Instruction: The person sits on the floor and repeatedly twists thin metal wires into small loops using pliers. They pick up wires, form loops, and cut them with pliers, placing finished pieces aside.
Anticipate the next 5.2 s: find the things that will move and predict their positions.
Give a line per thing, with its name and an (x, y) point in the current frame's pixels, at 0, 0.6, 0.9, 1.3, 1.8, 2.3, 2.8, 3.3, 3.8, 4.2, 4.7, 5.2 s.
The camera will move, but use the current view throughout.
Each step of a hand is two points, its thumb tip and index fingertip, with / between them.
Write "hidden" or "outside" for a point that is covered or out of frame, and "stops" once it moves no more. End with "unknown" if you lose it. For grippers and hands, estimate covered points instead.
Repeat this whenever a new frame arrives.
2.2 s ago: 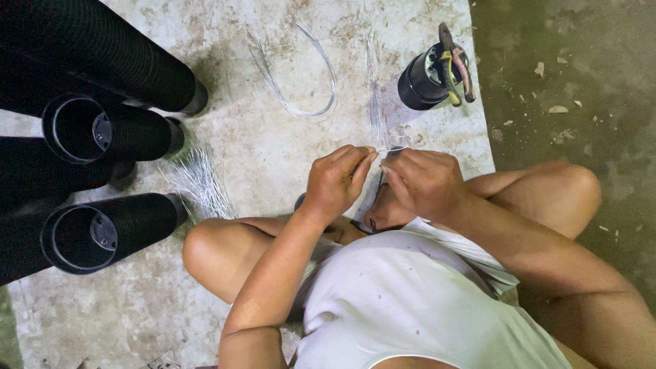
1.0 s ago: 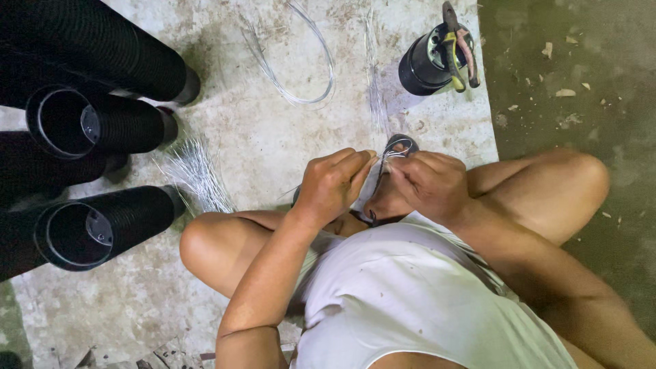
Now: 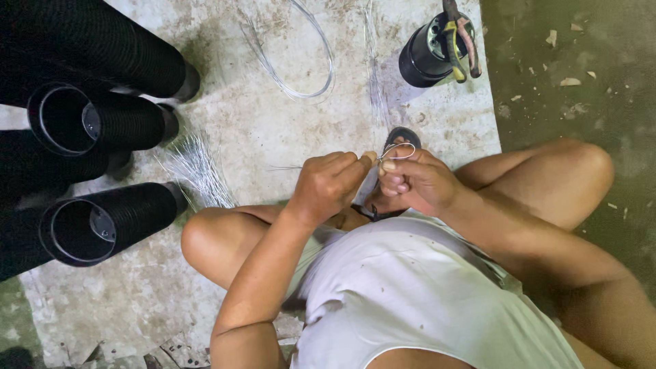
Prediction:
thin silver wire strands: (378, 160) (380, 164) (385, 168) (386, 178) (386, 174) (387, 185) (389, 169) (392, 169) (393, 171) (383, 153) (362, 71) (373, 84)
left hand: (364, 169)/(370, 160) (373, 168)/(371, 167) (378, 172)/(369, 174) (374, 197)/(381, 182) (371, 190)/(376, 177) (373, 193)/(382, 182) (381, 173)/(377, 175) (385, 174)/(383, 173) (377, 180)/(382, 166) (356, 154)/(370, 128) (398, 143)/(397, 129) (386, 140)/(388, 132)
right hand: (393, 166)/(398, 172) (390, 172)/(388, 153) (394, 176)/(396, 161) (395, 173)/(397, 180) (395, 180)/(397, 168) (403, 190)/(400, 184) (398, 177)/(400, 164) (397, 173)/(400, 167) (420, 177)/(429, 172) (430, 164)/(439, 171) (416, 136)/(407, 143) (396, 148)/(391, 151)

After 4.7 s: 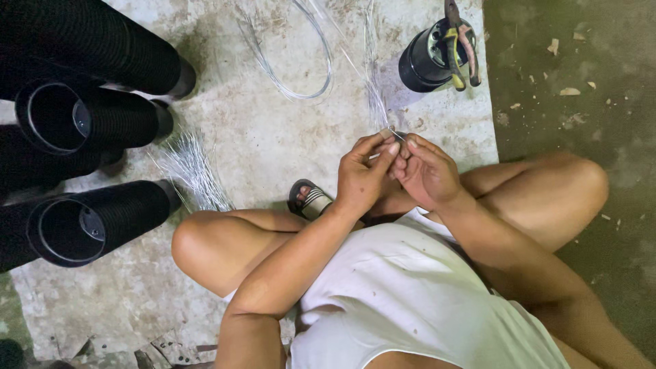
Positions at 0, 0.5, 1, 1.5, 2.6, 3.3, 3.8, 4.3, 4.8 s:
pliers with yellow and pink handles: (458, 40) (458, 40) (458, 40) (458, 40) (457, 31) (420, 70) (364, 165) (358, 172) (367, 169)
thin silver wire strands: (361, 77) (371, 90) (373, 99) (366, 108) (343, 79) (345, 74) (343, 75) (362, 84) (372, 80)
left hand: (397, 151)/(396, 136) (384, 147)/(386, 139) (380, 157)/(389, 149) (379, 174)/(391, 156) (357, 145)/(361, 132) (330, 145)/(335, 141) (316, 162)/(321, 158) (318, 163)/(320, 163) (326, 156)/(332, 156)
right hand: (414, 144)/(405, 150) (394, 154)/(389, 157) (389, 162)/(385, 172) (393, 174)/(389, 184) (446, 81)/(477, 36) (429, 101)/(429, 101) (389, 189)/(385, 183) (389, 196)/(386, 183) (391, 192)/(387, 187)

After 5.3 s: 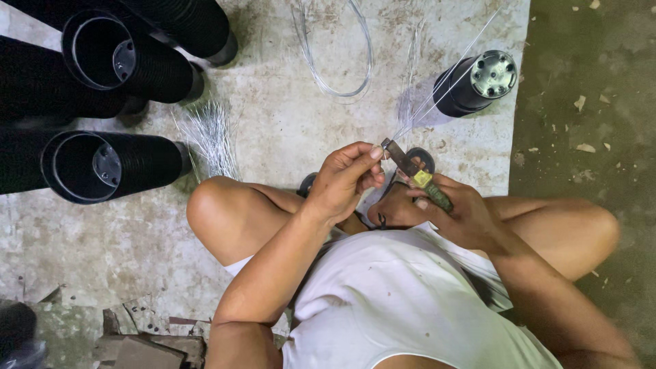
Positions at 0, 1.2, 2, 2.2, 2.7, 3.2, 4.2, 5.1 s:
pliers with yellow and pink handles: (420, 176) (412, 171) (412, 175) (413, 173) (417, 176) (418, 178) (420, 182) (467, 101)
thin silver wire strands: (436, 97) (449, 100) (426, 102) (426, 101) (417, 100) (415, 96) (419, 102) (408, 91)
left hand: (374, 153)/(382, 157) (376, 149)/(375, 131) (376, 151)/(376, 143) (378, 147)/(377, 143) (381, 148)/(382, 148) (379, 148)/(383, 151) (381, 153)/(385, 155) (374, 150)/(387, 149)
right hand: (420, 204)/(411, 192) (416, 197)/(414, 190) (415, 203)/(411, 191) (417, 202)/(415, 196) (417, 205)/(410, 199) (419, 206)/(416, 201) (418, 210)/(415, 204) (458, 126)/(465, 125)

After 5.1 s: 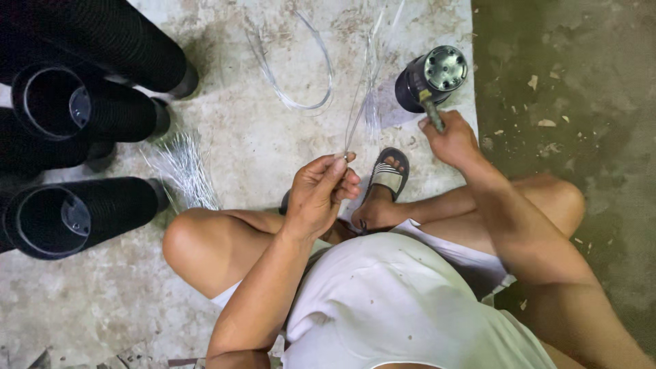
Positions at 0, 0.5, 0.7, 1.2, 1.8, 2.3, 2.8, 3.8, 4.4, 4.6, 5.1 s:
pliers with yellow and pink handles: (426, 100) (451, 69) (448, 66) (458, 76) stops
thin silver wire strands: (362, 103) (395, 115) (395, 113) (424, 107) (398, 114) (382, 134) (385, 130) (364, 101) hidden hidden hidden
left hand: (339, 164)/(353, 160) (356, 168)/(359, 166) (355, 165)/(359, 161) (365, 169)/(366, 166) (355, 179)/(357, 176) (353, 182)/(354, 181) (340, 202)/(342, 200) (294, 198)/(266, 179) (196, 287)/(108, 309) (248, 194)/(210, 167) (303, 192)/(298, 157)
right hand: (423, 124)/(431, 122) (439, 93)/(456, 84) (430, 94)/(451, 75) (370, 156)/(363, 161) (366, 155)/(358, 158) (374, 141)/(367, 141) (413, 82)/(407, 84) (334, 116)/(334, 124) (274, 191)/(273, 175) (320, 201)/(317, 194) (400, 139)/(402, 139)

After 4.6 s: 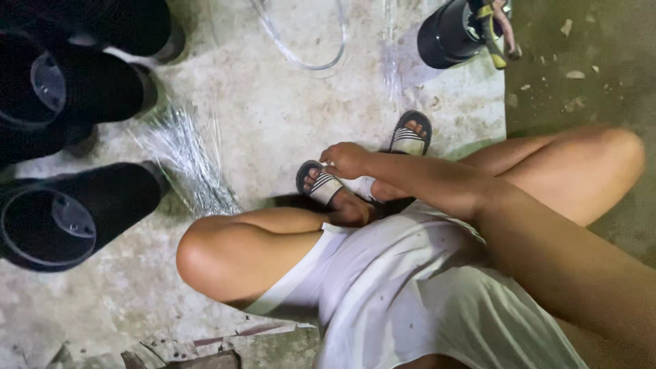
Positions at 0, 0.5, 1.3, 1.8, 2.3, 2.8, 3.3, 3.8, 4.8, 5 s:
thin silver wire strands: hidden hidden hidden (358, 77) (362, 96) (321, 175) (355, 188) (403, 220) (376, 166) (398, 134)
left hand: (261, 195)/(213, 171) (315, 171)/(309, 130) (328, 179)/(325, 148) (331, 179)/(326, 151) (333, 153)/(320, 138) (275, 119)/(273, 102) (287, 125)/(295, 107) (316, 118)/(323, 99) (360, 123)/(364, 106) (381, 137)/(385, 121)
right hand: (326, 171)/(323, 163) (415, 98)/(417, 98) (407, 87)/(409, 84) (333, 103)/(330, 100) (365, 100)/(363, 95) (392, 206)/(382, 193) (415, 145)/(413, 138) (440, 152)/(433, 135) (394, 179)/(383, 167) (413, 142)/(414, 119)

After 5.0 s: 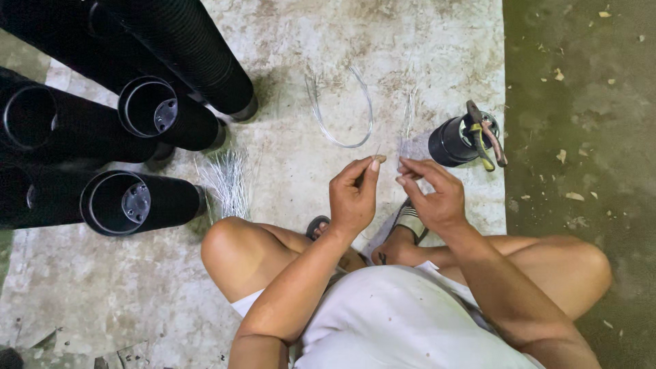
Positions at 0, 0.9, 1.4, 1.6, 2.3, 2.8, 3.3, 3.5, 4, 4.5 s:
thin silver wire strands: (390, 169) (384, 168) (354, 200) (352, 197) (374, 187) (389, 192) (382, 184) (361, 172) (347, 186) (353, 184)
left hand: (376, 165)/(381, 157) (381, 174)/(385, 171) (338, 146)/(351, 142) (333, 147)/(345, 143) (308, 162)/(322, 155) (300, 175)/(311, 170) (326, 175)/(337, 169) (332, 156)/(321, 135) (402, 194)/(400, 181) (381, 206)/(380, 202)
right hand: (401, 180)/(402, 162) (389, 169)/(389, 160) (361, 205)/(359, 192) (359, 200)/(357, 196) (438, 197)/(445, 191) (462, 203)/(467, 196) (444, 203)/(442, 199) (423, 192)/(422, 192) (406, 194)/(406, 194) (391, 211)/(390, 210)

